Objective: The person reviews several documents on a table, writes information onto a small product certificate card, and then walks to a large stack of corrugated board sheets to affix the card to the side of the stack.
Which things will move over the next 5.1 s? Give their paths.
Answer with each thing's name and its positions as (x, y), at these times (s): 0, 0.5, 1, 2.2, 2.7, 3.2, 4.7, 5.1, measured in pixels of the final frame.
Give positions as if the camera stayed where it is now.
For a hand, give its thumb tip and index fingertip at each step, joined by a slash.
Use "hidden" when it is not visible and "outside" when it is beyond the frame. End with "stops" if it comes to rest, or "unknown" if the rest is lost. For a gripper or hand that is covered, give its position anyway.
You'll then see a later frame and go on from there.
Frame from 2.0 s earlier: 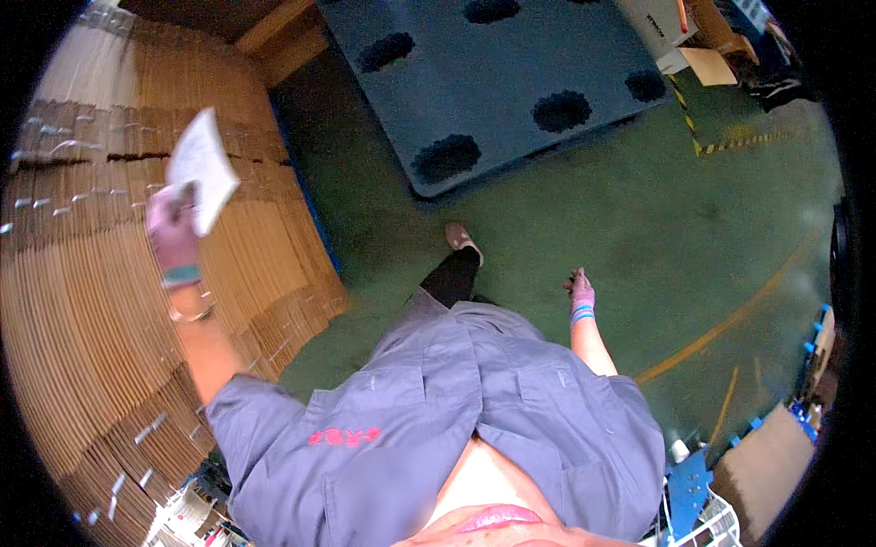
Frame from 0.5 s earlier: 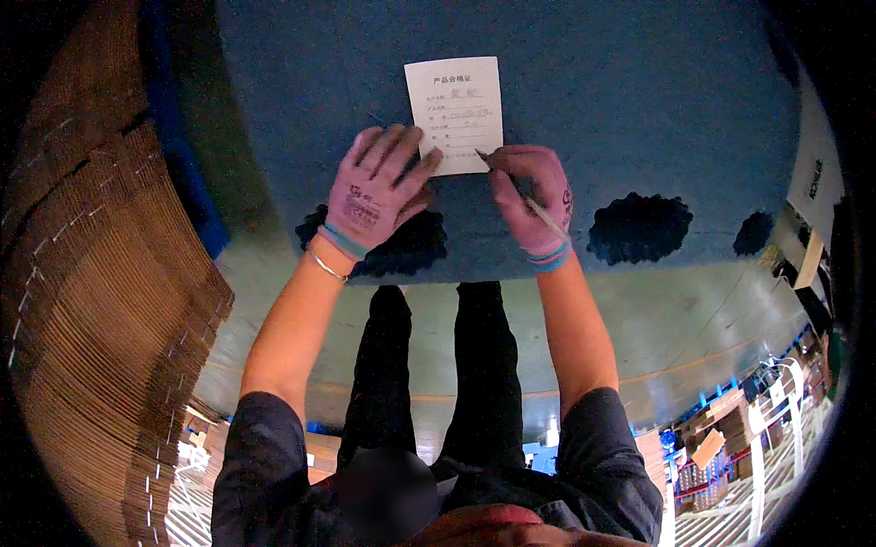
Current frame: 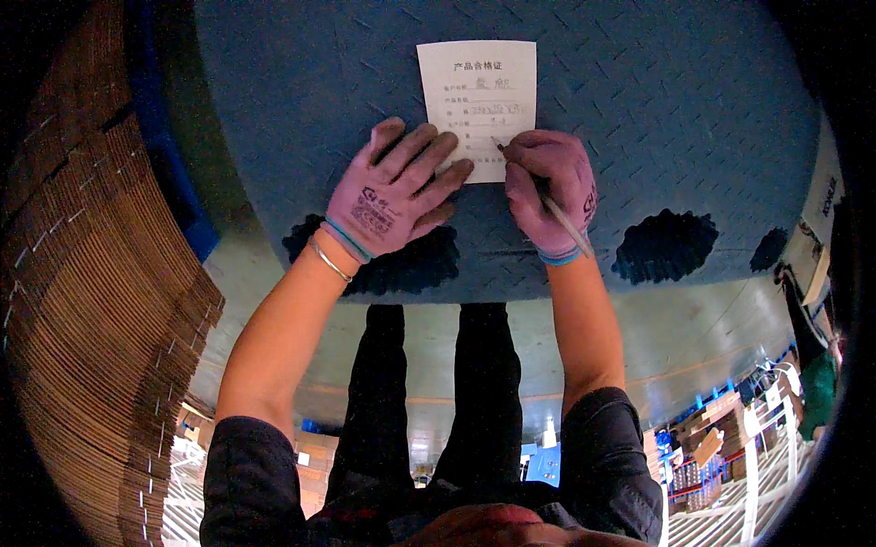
white product certificate card: (479, 109) (479, 112) (474, 112) (473, 112) (475, 112) (440, 130) outside outside
ballpoint pen: (546, 200) (541, 199) (549, 203) (553, 201) (586, 200) (579, 272) outside hidden
left hand: (444, 217)/(469, 167) (446, 217)/(470, 170) (444, 218)/(468, 169) (443, 219)/(465, 173) (445, 215)/(465, 166) (442, 196)/(463, 177) outside outside
right hand: (510, 175)/(514, 155) (509, 173)/(513, 155) (511, 174)/(517, 157) (517, 170)/(523, 154) (567, 177)/(575, 153) (576, 260)/(572, 235) outside unknown

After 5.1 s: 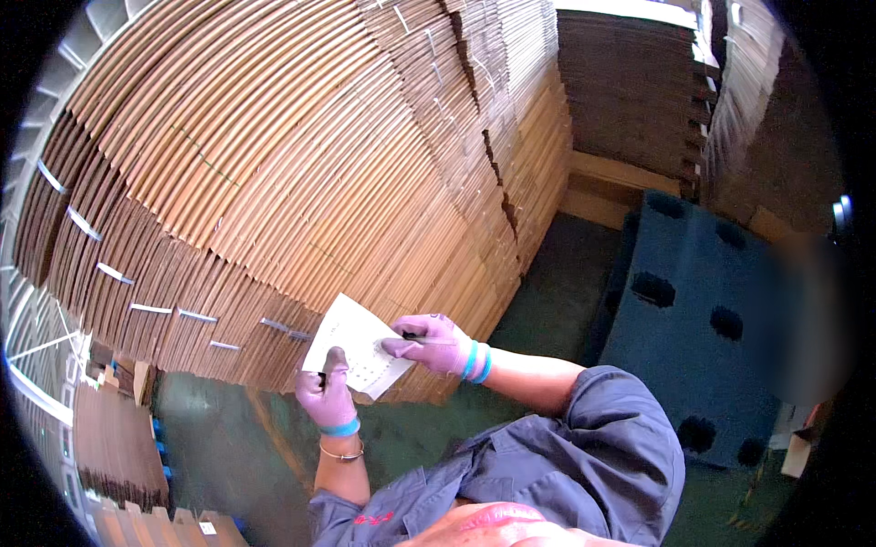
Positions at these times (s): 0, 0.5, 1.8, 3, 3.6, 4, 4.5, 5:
white product certificate card: (359, 346) (413, 273) (608, 247) (585, 265) (362, 325) (336, 341) (331, 278) (332, 267)
ballpoint pen: (416, 338) (488, 294) (642, 270) (596, 283) (387, 284) (338, 285) (344, 232) (350, 226)
left hand: (337, 363)/(327, 347) (276, 326)/(227, 311) (539, 139)/(547, 126) (430, 369)/(420, 341) (212, 336)/(124, 353) (207, 335)/(120, 356) (202, 336)/(116, 355) (198, 336)/(111, 359)
right hand: (385, 350)/(388, 344) (441, 291)/(431, 293) (624, 248)/(613, 246) (582, 274)/(572, 261) (340, 316)/(360, 323) (307, 330)/(323, 323) (298, 269)/(314, 265) (304, 258)/(321, 252)

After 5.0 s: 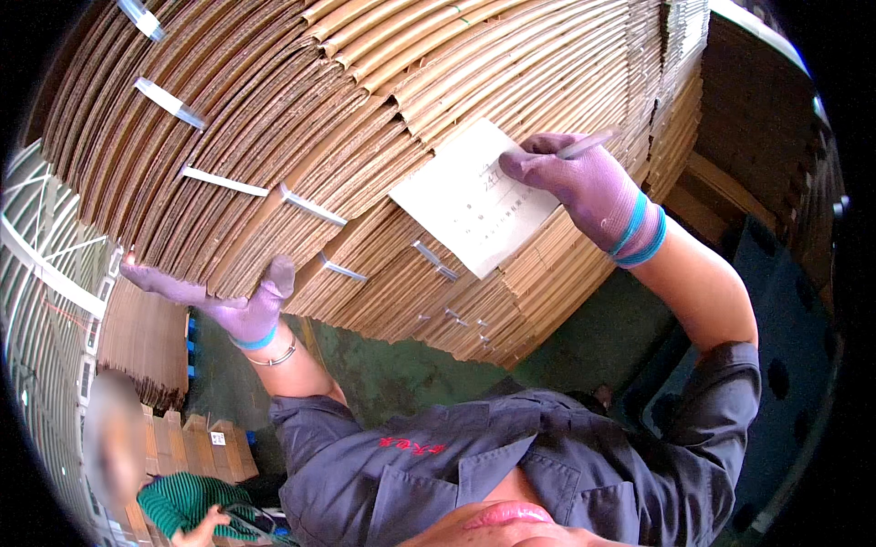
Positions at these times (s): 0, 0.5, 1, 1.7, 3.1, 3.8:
white product certificate card: (475, 196) (476, 189) (472, 204) (468, 209) (452, 201) (467, 204)
ballpoint pen: (575, 148) (571, 154) (575, 162) (579, 162) (508, 178) (586, 365)
left hand: (296, 250)/(130, 274) (304, 257)/(135, 273) (291, 265)/(136, 283) (286, 267)/(135, 271) (445, 244)/(450, 202) (490, 460)/(481, 439)
right hand: (504, 169)/(509, 170) (503, 161)/(506, 168) (506, 168)/(511, 182) (509, 174)/(529, 193) (506, 199)/(473, 178) (566, 368)/(549, 351)

